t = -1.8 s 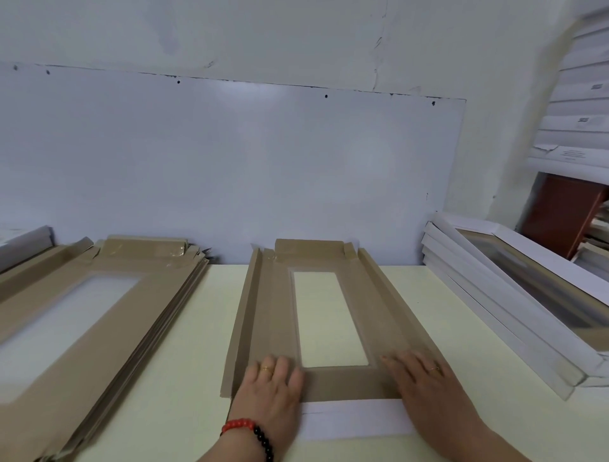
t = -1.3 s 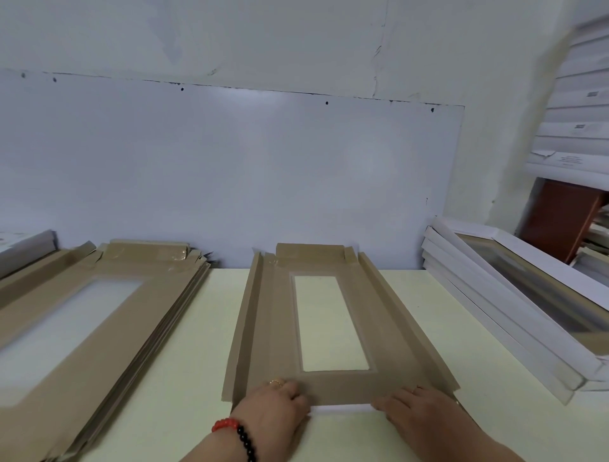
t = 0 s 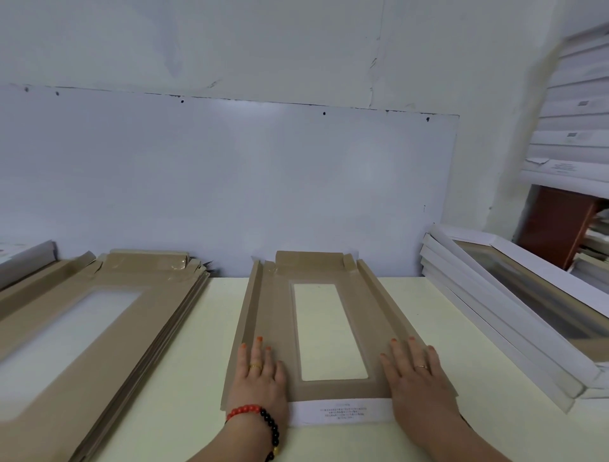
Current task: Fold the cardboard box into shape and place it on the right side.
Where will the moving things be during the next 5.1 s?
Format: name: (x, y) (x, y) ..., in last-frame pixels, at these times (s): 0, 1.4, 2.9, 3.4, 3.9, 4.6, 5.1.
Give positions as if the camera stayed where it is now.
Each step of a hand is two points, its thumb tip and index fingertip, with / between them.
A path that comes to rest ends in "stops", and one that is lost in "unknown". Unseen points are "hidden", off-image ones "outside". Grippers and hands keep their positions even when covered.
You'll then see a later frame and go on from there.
brown and white cardboard box with window: (328, 333) (321, 347) (337, 352) (324, 349) (331, 355) (327, 349) (326, 342)
left hand: (277, 377)/(279, 347) (345, 413)/(354, 400) (275, 449)/(281, 433) (252, 402)/(261, 398) (325, 453)/(319, 443) (291, 398)/(296, 387) (311, 397)/(311, 363)
right hand: (402, 375)/(388, 353) (413, 401)/(390, 384) (413, 461)/(412, 447) outside/(429, 457) outside (370, 400)/(388, 389) (341, 393)/(328, 357)

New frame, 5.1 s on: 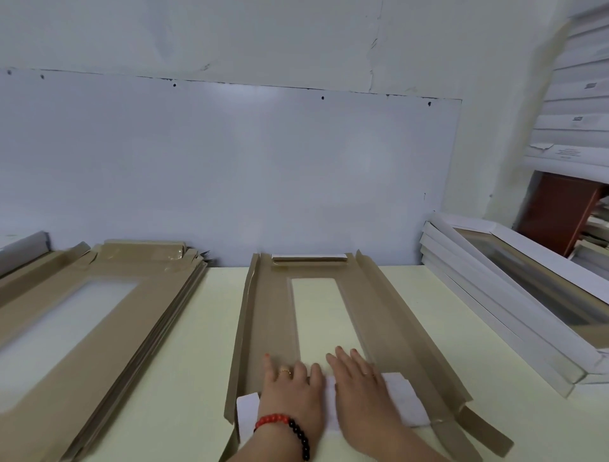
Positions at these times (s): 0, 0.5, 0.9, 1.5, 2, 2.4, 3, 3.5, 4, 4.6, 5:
left hand: (311, 386)/(311, 352) (285, 393)/(289, 350) (292, 401)/(293, 354) (301, 430)/(302, 421) (304, 404)/(303, 405) (316, 397)/(311, 376) (280, 396)/(287, 382) (295, 403)/(299, 397) (315, 389)/(318, 349) (293, 379)/(294, 347) (303, 380)/(288, 401)
right hand: (341, 382)/(328, 346) (406, 371)/(392, 350) (402, 355)/(397, 363) outside/(383, 454) (375, 431)/(396, 434) (339, 383)/(334, 370) (422, 400)/(407, 390) (392, 443)/(391, 426) (326, 379)/(319, 343) (383, 369)/(371, 343) (384, 380)/(393, 398)

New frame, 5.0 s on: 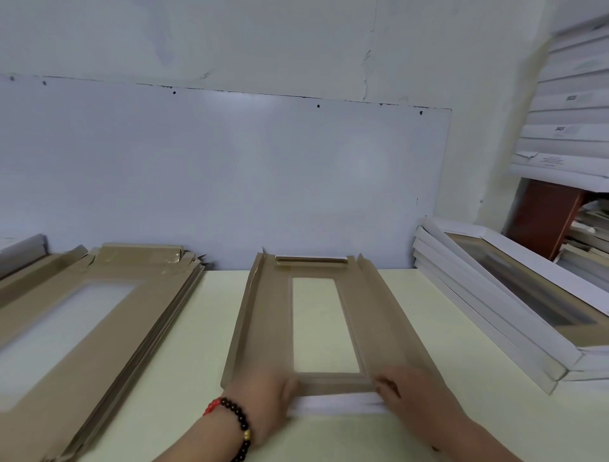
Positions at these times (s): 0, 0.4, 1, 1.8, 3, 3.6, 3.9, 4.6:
left hand: (298, 378)/(283, 398) (284, 415)/(291, 393) (299, 439)/(293, 407) (269, 371)/(259, 359) (259, 426)/(270, 429) (269, 413)/(277, 414) (273, 407)/(273, 420) (284, 398)/(260, 405)
right hand: (376, 378)/(384, 395) (379, 418)/(366, 376) (457, 414)/(442, 404) (402, 369)/(399, 358) (420, 421)/(401, 419) (391, 394)/(408, 401) (392, 395)/(411, 404) (385, 395)/(396, 400)

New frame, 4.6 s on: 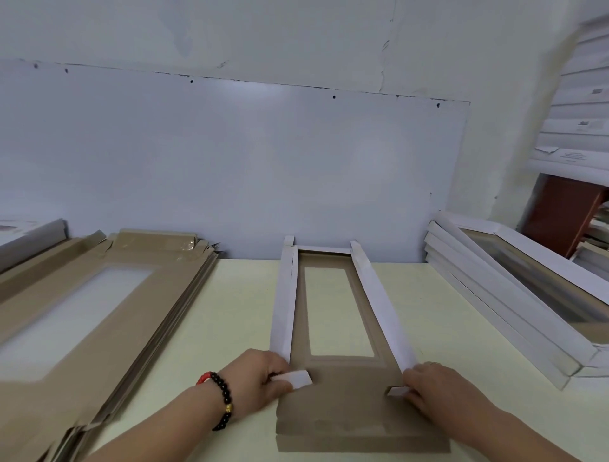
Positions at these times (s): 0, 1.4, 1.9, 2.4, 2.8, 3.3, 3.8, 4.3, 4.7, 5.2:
left hand: (298, 380)/(275, 386) (298, 372)/(296, 375) (274, 387)/(307, 375) (290, 435)/(310, 362) (294, 386)/(307, 363) (285, 361)/(292, 324) (290, 372)/(304, 336) (289, 359)/(292, 330) (304, 387)/(298, 380) (284, 372)/(302, 362)
right hand: (396, 383)/(406, 388) (404, 379)/(402, 379) (434, 407)/(400, 371) (433, 421)/(396, 378) (418, 384)/(402, 374) (406, 364)/(403, 348) (412, 366)/(402, 352) (409, 361)/(407, 344) (404, 370)/(415, 383) (413, 411)/(403, 396)

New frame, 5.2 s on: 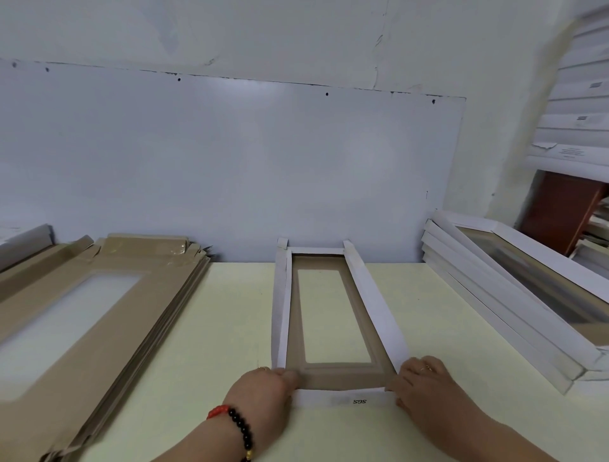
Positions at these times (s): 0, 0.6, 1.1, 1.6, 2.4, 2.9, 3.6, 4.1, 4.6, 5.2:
left hand: (277, 383)/(296, 372) (274, 381)/(284, 378) (263, 382)/(286, 365) (270, 370)/(298, 353) (273, 369)/(289, 365) (287, 393)/(294, 390) (292, 398)/(307, 397) (284, 401)/(301, 405) (300, 411)/(312, 409) (270, 381)/(285, 375)
right hand: (413, 421)/(402, 405) (411, 441)/(419, 422) (354, 393)/(325, 386) (350, 391)/(324, 385) (348, 392)/(322, 385) (315, 402)/(305, 386) (328, 410)/(312, 391) (329, 411)/(309, 393) outside/(329, 441) (403, 443)/(405, 417)

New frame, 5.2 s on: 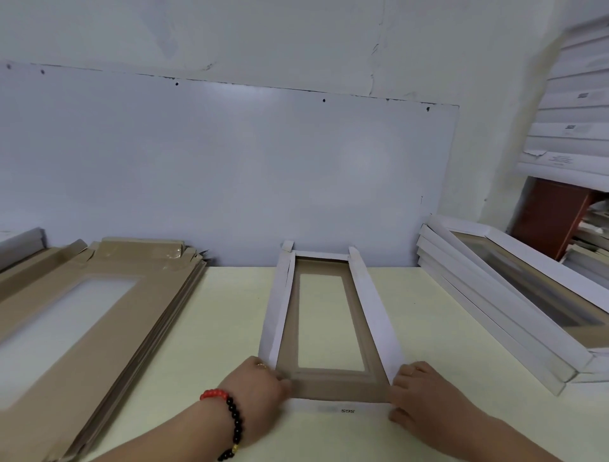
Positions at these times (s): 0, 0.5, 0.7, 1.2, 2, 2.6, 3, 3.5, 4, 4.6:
brown and white cardboard box with window: (327, 327) (326, 326) (323, 324) (313, 328) stops
left hand: (268, 386)/(283, 381) (313, 385)/(317, 379) (293, 385)/(302, 380) (320, 447)/(319, 443) (327, 424)/(320, 403) (341, 423)/(328, 397) outside/(321, 444) (340, 424)/(333, 393) (335, 427)/(345, 414) (342, 416)/(357, 398)
right hand: (401, 447)/(403, 421) (341, 441)/(347, 418) (376, 434)/(383, 418) (344, 460)/(351, 444) (348, 369)/(330, 368) (352, 371)/(343, 369) (360, 357)/(347, 347) (355, 381)/(357, 390) (352, 409)/(370, 415) (375, 402)/(356, 403)

